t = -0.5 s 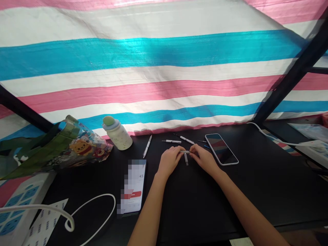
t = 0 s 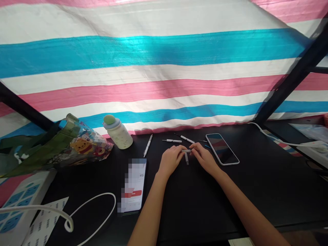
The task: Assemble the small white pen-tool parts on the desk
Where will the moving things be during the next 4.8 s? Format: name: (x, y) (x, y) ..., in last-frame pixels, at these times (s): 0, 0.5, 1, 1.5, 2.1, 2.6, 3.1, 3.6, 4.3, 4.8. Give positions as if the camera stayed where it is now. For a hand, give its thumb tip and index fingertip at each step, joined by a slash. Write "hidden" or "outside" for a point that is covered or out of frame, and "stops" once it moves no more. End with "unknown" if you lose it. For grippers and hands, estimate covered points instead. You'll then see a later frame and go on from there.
right hand: (193, 151)/(190, 149) (193, 153)/(192, 151) (193, 152)/(192, 151) (193, 152)/(192, 154) (193, 150)/(192, 153) (193, 152)/(192, 155) (193, 151)/(192, 153) (192, 151)/(193, 156) stops

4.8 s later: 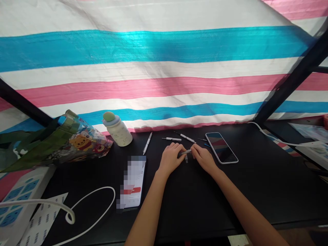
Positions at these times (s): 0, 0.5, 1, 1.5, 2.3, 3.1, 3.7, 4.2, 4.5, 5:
small white pen barrel piece: (187, 152) (180, 154) (181, 155) stops
small white pen barrel piece with grey end: (187, 158) (187, 158) (190, 152) (189, 150) stops
right hand: (192, 148)/(193, 154) (186, 157)/(185, 158) (191, 153)/(187, 147) (193, 146)/(194, 149) (192, 149)/(191, 149) (193, 150)/(193, 152) (192, 150)/(191, 151) (192, 151)/(191, 150) (192, 151)/(191, 150) (193, 149)/(193, 154)

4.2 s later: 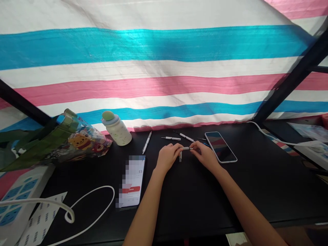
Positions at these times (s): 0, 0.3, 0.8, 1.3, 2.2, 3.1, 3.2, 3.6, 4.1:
left hand: (183, 149)/(183, 149) (183, 150)/(184, 150) (184, 150)/(186, 149) (186, 152)/(188, 150) (184, 152)/(186, 149) (182, 151)/(184, 149) (183, 152)/(184, 150) (185, 153)/(185, 150) (186, 155)/(182, 151)

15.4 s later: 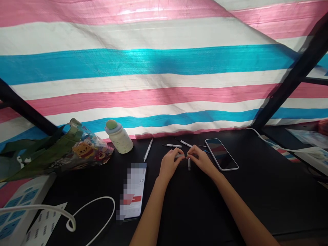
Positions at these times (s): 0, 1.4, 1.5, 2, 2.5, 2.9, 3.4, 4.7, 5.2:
right hand: (188, 155)/(189, 154) (188, 156)/(190, 156) (188, 156)/(190, 156) (189, 154)/(190, 155) (189, 154)/(189, 158) (190, 152)/(190, 158) (189, 153)/(188, 153) (188, 155)/(187, 158) (184, 164)/(186, 165)

